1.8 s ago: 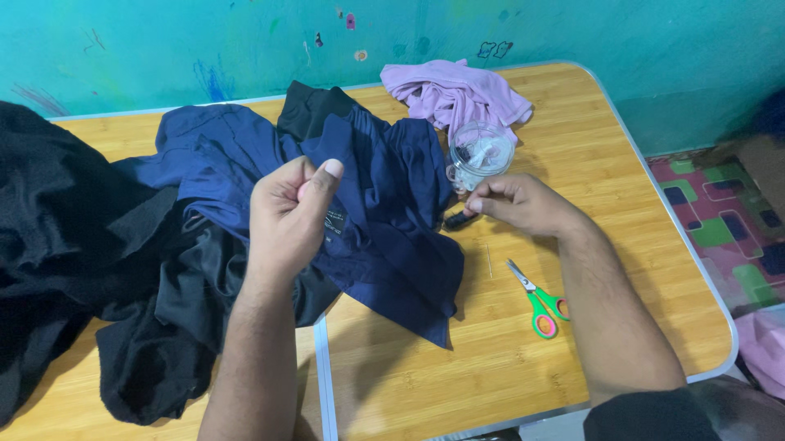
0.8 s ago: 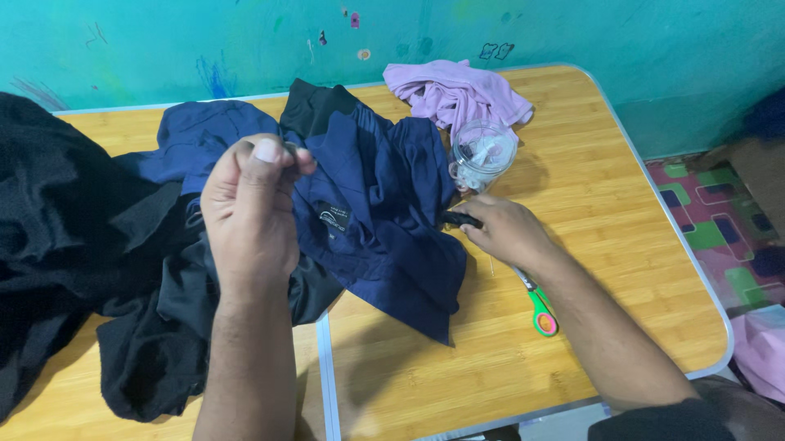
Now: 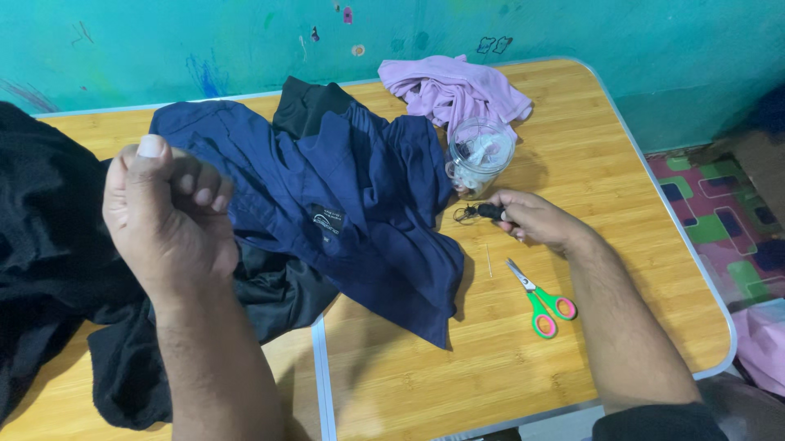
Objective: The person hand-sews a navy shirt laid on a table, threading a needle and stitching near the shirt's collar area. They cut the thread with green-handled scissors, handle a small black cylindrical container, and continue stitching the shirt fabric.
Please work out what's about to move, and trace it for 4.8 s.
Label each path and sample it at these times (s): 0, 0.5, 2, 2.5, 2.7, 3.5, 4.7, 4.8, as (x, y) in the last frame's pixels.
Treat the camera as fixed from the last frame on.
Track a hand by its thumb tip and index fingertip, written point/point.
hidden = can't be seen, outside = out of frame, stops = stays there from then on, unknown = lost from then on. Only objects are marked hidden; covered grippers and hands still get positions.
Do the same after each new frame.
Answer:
black thread spool: (489, 212) (492, 211) (469, 224) stops
tangled clump of black thread: (466, 213) (467, 211) (557, 156) (526, 190) (539, 178) (535, 187) (530, 87) (527, 83)
left hand: (147, 146)/(163, 186) (154, 153)/(165, 202) (202, 157)/(193, 219) (204, 158)/(198, 219) (211, 160)/(204, 218) (224, 159)/(219, 213) (522, 172)/(489, 194) (531, 164)/(497, 186)
right hand: (499, 215)/(483, 214) (493, 195)/(487, 205) (647, 108)/(640, 123) (539, 189)/(541, 182) (494, 230)/(491, 215) (533, 198)/(545, 174) (534, 77)/(533, 75) (533, 72)/(532, 68)

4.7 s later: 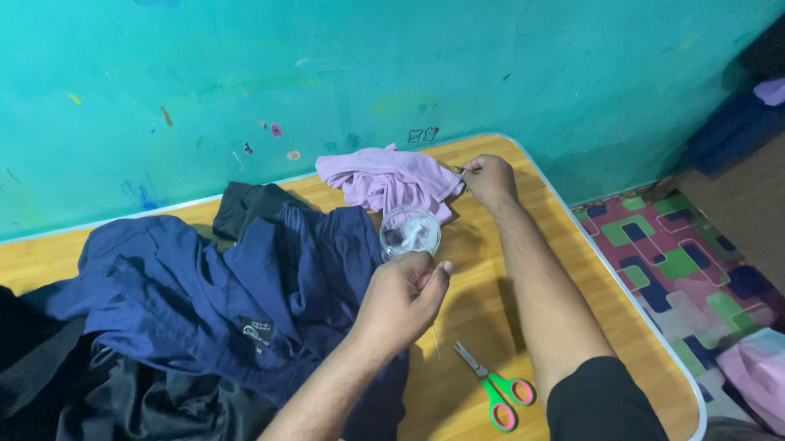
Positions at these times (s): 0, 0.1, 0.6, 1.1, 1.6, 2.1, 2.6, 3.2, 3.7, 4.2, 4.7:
strand of black thread: hidden hidden hidden (389, 252) (324, 297) (280, 297) (296, 293) (251, 261) (228, 269) (381, 297) (363, 286)
left hand: (447, 266)/(419, 290) (453, 257)/(426, 281) (444, 236)/(418, 260) (370, 217)/(346, 256) (292, 273)/(289, 312) (234, 283)/(241, 318) (257, 272)/(264, 303) (99, 285)/(104, 327) (48, 292)/(55, 338) (174, 302)/(9, 273) (352, 289)/(345, 265)
right hand: (458, 163)/(458, 161) (457, 159)/(456, 155) (463, 140)/(464, 138) (407, 288)/(405, 279) (335, 333)/(315, 285) (296, 318)/(301, 296) (342, 282)/(332, 295) (385, 236)/(388, 249) (371, 252)/(380, 265) (366, 262)/(369, 273) (362, 267)/(367, 280)

